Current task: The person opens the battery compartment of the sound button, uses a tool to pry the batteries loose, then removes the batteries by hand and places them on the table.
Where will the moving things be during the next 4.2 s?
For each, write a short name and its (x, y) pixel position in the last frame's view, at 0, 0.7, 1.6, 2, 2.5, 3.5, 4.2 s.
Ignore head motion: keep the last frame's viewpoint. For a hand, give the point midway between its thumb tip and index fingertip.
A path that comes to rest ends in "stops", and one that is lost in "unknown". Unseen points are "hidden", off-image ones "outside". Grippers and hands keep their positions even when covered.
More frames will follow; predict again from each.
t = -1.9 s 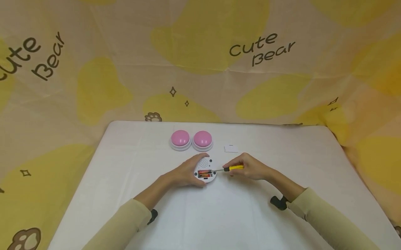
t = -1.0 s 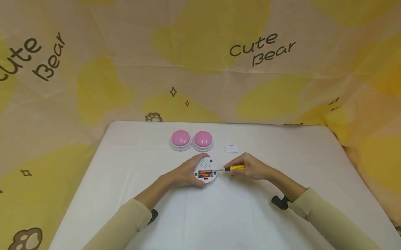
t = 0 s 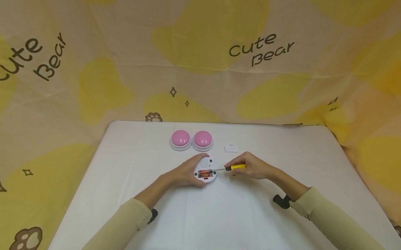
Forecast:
yellow-handled screwdriver: (232, 167) (238, 162) (261, 141) (262, 142) (261, 145) stops
right hand: (226, 171) (232, 165) (256, 140) (261, 142) (261, 146) (256, 147) (220, 160)

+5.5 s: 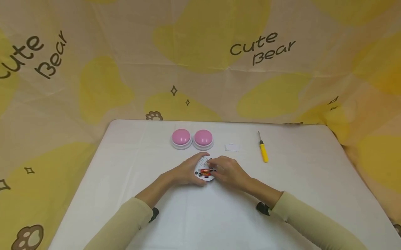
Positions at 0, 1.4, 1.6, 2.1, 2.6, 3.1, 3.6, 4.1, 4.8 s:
orange and black battery: (206, 170) (210, 169) (215, 165) (228, 141) (231, 139) (233, 141) stops
right hand: (207, 169) (212, 167) (215, 163) (229, 139) (232, 137) (233, 138) (233, 140) (232, 140) (207, 167)

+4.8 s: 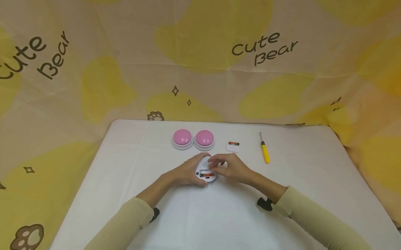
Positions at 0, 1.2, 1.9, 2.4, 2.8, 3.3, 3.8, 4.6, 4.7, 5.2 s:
orange and black battery: (207, 175) (207, 174) (208, 174) (210, 164) (221, 148) (230, 138) (235, 137) (235, 141) stops
right hand: (208, 167) (202, 176) (201, 177) (206, 165) (218, 148) (228, 138) (232, 137) (233, 140) stops

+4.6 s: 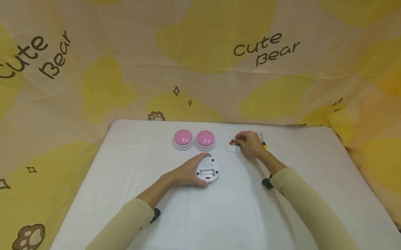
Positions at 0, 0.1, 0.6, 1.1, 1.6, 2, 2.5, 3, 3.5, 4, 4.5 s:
pink and white sound button: (207, 170) (207, 170) (204, 169) (196, 160) (197, 156) (195, 157) stops
pink and white sound button: (184, 139) (184, 139) (184, 139) (184, 139) (184, 139) (184, 139) (184, 139) (184, 139) (183, 138) (182, 138) (176, 133)
left hand: (207, 170) (208, 170) (202, 168) (195, 158) (194, 155) (194, 154) (184, 137) (177, 137) (178, 138) (178, 138) (171, 133)
right hand: (234, 140) (234, 141) (234, 140) (236, 137) (227, 141) (224, 148) (221, 155) (214, 161) (212, 163) (214, 163) (217, 161)

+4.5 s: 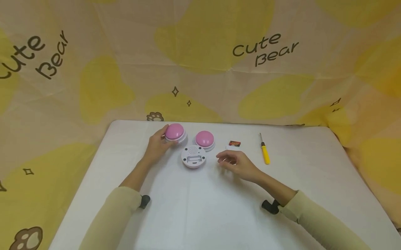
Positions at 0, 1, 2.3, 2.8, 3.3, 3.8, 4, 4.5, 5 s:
pink and white sound button: (175, 133) (194, 138) (206, 158) (211, 167) (213, 174) (215, 178) stops
white battery cover: hidden hidden (209, 153) (212, 161) (213, 168) (215, 172) stops
left hand: (170, 133) (190, 135) (207, 157) (211, 167) (213, 175) (214, 180) stops
right hand: (216, 161) (217, 156) (214, 157) (217, 162) (217, 164) (215, 173) (213, 175) stops

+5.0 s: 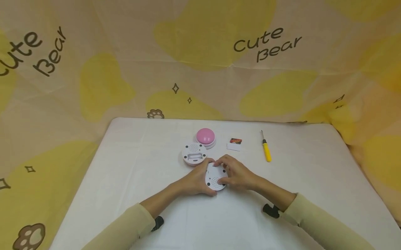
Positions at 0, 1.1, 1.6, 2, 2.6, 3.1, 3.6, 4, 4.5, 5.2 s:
white battery cover: (216, 171) (216, 172) (216, 172) (216, 172) (216, 171) (215, 172) (215, 172) (215, 172) (224, 162) (234, 157)
right hand: (214, 175) (214, 175) (214, 175) (214, 175) (214, 175) (215, 177) (216, 174) (218, 171) (226, 162) (237, 155)

